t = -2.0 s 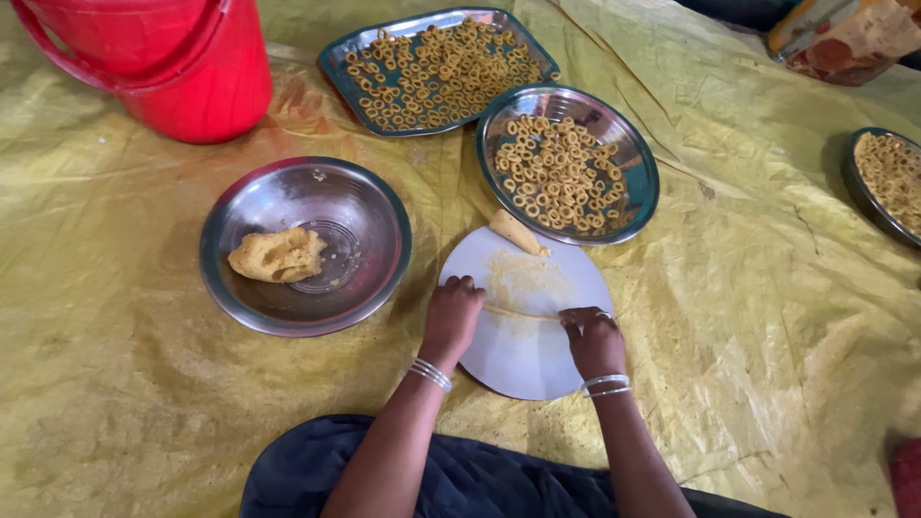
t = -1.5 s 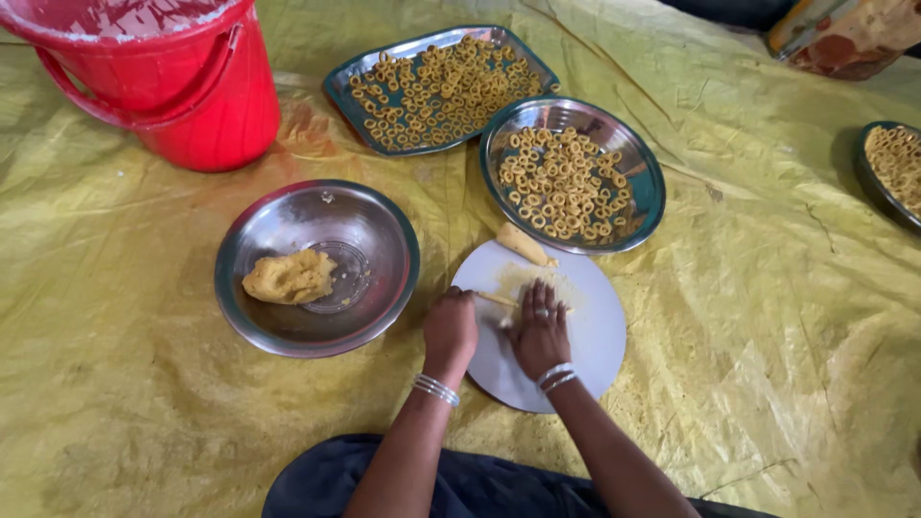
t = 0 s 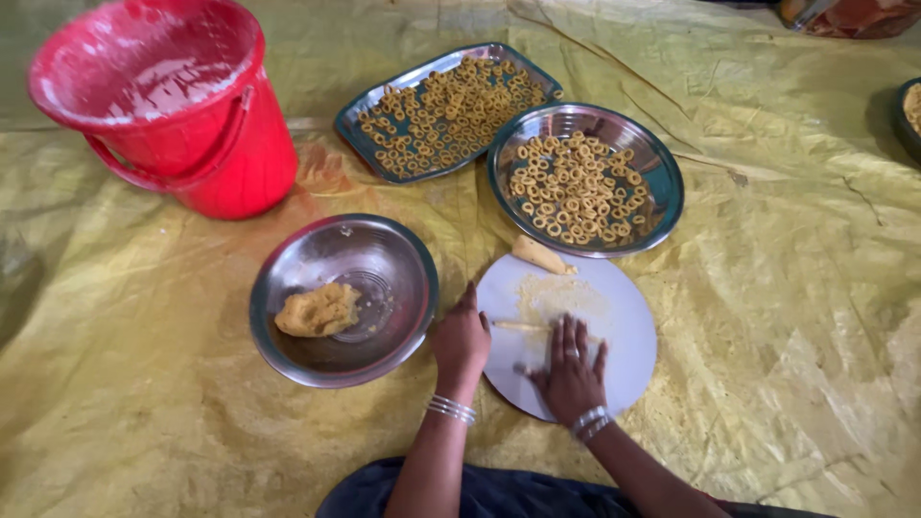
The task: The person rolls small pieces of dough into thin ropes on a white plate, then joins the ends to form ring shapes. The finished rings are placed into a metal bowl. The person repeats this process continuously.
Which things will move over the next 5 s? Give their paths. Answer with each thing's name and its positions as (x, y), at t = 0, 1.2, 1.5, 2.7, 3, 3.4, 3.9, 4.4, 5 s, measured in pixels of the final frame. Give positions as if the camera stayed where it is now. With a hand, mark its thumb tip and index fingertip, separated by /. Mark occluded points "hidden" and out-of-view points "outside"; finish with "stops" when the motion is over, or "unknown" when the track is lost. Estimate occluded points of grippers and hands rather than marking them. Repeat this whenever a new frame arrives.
thin dough rope: (535, 328) (548, 313) (500, 340) (537, 316) (537, 299) (532, 331) (533, 329) (527, 320) (537, 327)
left hand: (483, 314)/(469, 283) (476, 317)/(462, 287) (434, 314)/(424, 285) (467, 316)/(453, 286) (469, 316)/(455, 287) (470, 315)/(456, 286) (473, 315)/(460, 286) (468, 315)/(460, 289) (464, 307)/(455, 287)
right hand: (522, 366)/(559, 315) (561, 350)/(584, 305) (549, 328)/(583, 296) (544, 375)/(572, 325) (549, 323)/(572, 282) (541, 381)/(565, 329) (538, 382)/(566, 327) (535, 380)/(561, 323) (483, 371)/(504, 316)

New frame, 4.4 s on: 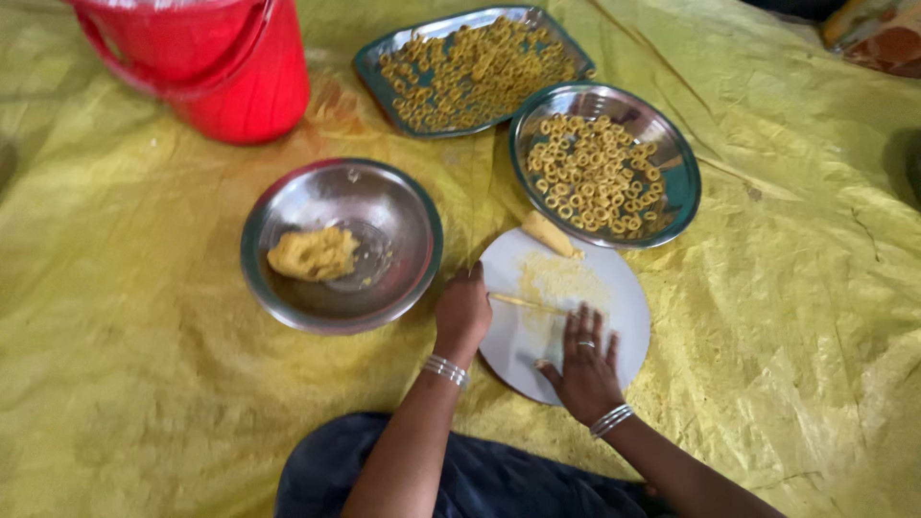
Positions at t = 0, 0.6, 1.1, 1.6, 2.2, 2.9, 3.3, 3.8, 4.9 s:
thin dough rope: (541, 307) (552, 315) (542, 317) (547, 325) (538, 333) (537, 320) (543, 296) (546, 329) (549, 326)
left hand: (481, 292)/(477, 265) (479, 283)/(472, 261) (480, 289)/(478, 260) (478, 290)/(474, 261) (482, 292)/(478, 263) (476, 292)/(471, 263) (478, 292)/(474, 262) (484, 287)/(479, 259) (548, 351)/(551, 349)
right hand: (538, 366)/(573, 315) (488, 349)/(518, 299) (514, 357)/(550, 307) (567, 303)/(619, 273) (542, 313)/(595, 286) (560, 302)/(604, 268) (555, 308)/(593, 266) (646, 315)/(660, 296) (597, 358)/(597, 352)

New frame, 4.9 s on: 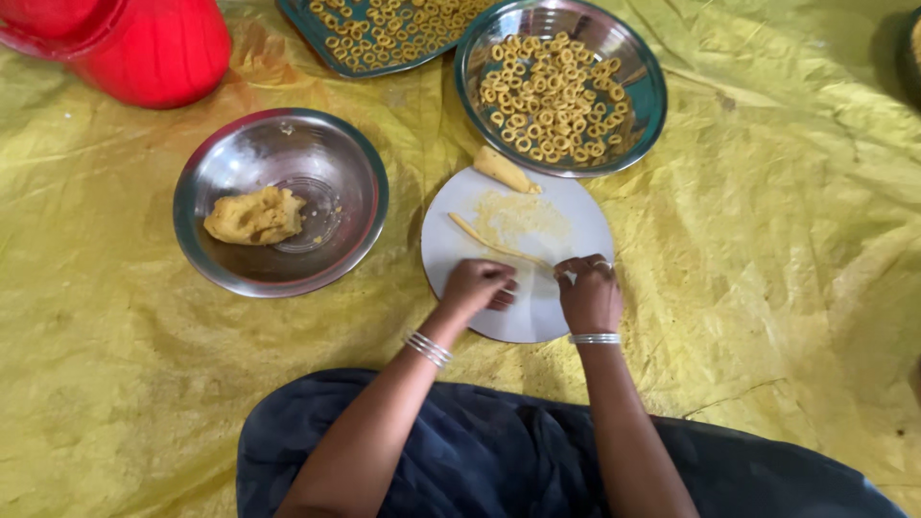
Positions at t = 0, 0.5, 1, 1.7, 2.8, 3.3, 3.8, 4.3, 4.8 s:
thin dough rope: (507, 250) (509, 239) (506, 236) (485, 240) (488, 241) (497, 247) (492, 245) (500, 250) (502, 246)
small dough ring: hidden hidden hidden (507, 269) (511, 285) (504, 265) (507, 268) (553, 235) hidden
left hand: (508, 276)/(513, 273) (505, 242)/(508, 232) (515, 253)/(519, 243) (501, 258)/(501, 263) (502, 276)/(499, 248) (504, 261)/(503, 240) (500, 262)/(501, 235) (478, 234)/(480, 211) (460, 227)/(469, 197)
right hand: (559, 279)/(559, 272) (540, 275)/(540, 262) (541, 264)/(542, 259) (515, 273)/(517, 260) (536, 265)/(525, 258) (548, 257)/(545, 243) (516, 272)/(507, 255) (564, 225)/(556, 224) (537, 242)/(537, 231)

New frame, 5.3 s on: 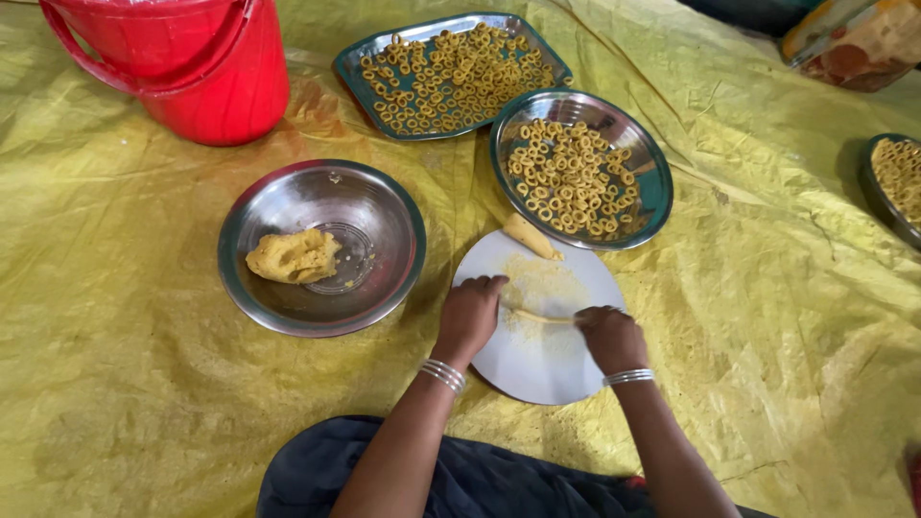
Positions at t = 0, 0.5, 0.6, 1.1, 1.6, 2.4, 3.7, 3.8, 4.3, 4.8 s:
thin dough rope: (540, 318) (558, 311) (559, 317) (568, 324) (560, 341) (553, 363) (549, 335) (552, 335) (543, 341) (551, 339)
left hand: (493, 295)/(503, 280) (485, 301)/(492, 284) (484, 291)/(487, 280) (486, 308)/(482, 284) (478, 301)/(476, 279) (474, 306)/(471, 278) (471, 286)/(458, 245) (480, 257)/(453, 217) (490, 314)/(494, 274) (486, 291)/(486, 262)
right hand: (577, 320)/(578, 313) (508, 320)/(542, 277) (499, 337)/(537, 294) (512, 321)/(551, 280) (520, 301)/(574, 259) (491, 355)/(520, 298) (489, 291)/(535, 245) (487, 301)/(533, 252) (540, 385)/(568, 327) (602, 355)/(594, 342)

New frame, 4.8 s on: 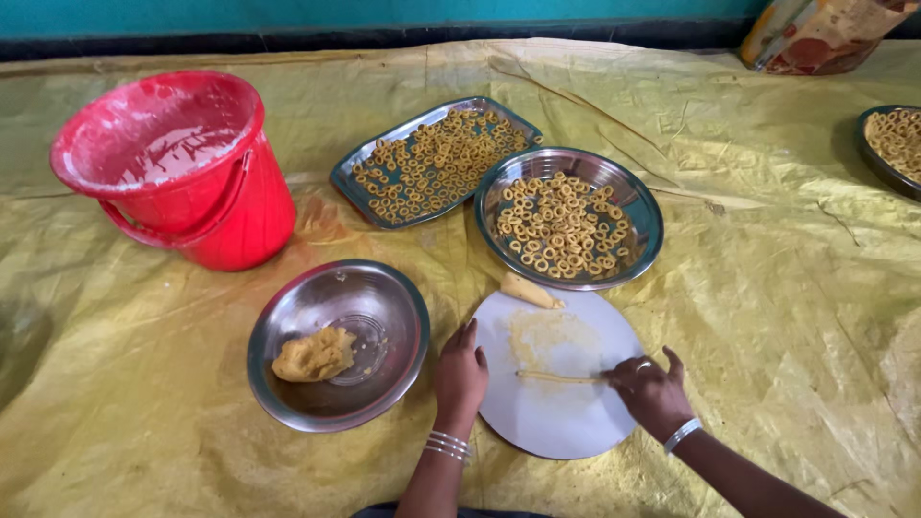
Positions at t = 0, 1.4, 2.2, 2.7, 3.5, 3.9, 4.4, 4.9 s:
thin dough rope: (564, 378) (570, 380) (569, 361) (565, 370) (553, 344) (559, 366) (545, 375) (546, 382)
right hand: (617, 384)/(606, 372) (515, 443)/(527, 380) (524, 404)/(544, 350) (538, 430)/(552, 370) (533, 369)/(554, 322) (548, 408)/(562, 348) (551, 421)/(563, 360) (550, 397)/(564, 337)

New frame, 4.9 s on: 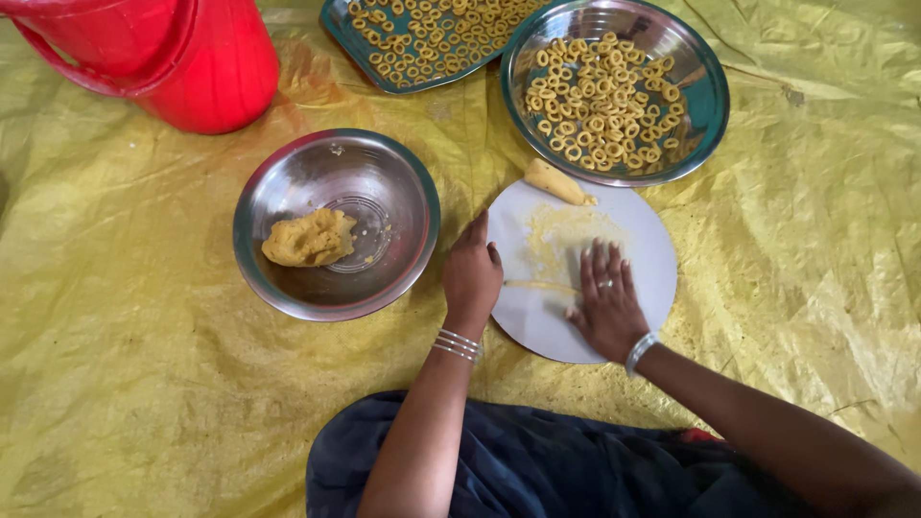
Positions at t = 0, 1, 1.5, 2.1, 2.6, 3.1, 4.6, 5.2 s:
thin dough rope: (564, 288) (582, 241) (575, 265) (573, 274) (580, 281) (569, 269) (589, 280) (560, 256)
left hand: (490, 245)/(482, 211) (491, 247)/(483, 209) (492, 248)/(484, 213) (480, 233)/(465, 198) (444, 217)/(419, 181) (442, 216)/(417, 181) (452, 216)/(426, 182) (460, 215)/(437, 181)
right hand: (566, 302)/(592, 243) (613, 190)/(655, 149) (576, 263)/(607, 206) (514, 302)/(525, 234) (483, 276)/(491, 210) (478, 323)/(483, 255) (499, 289)/(508, 224) (573, 251)/(612, 193)

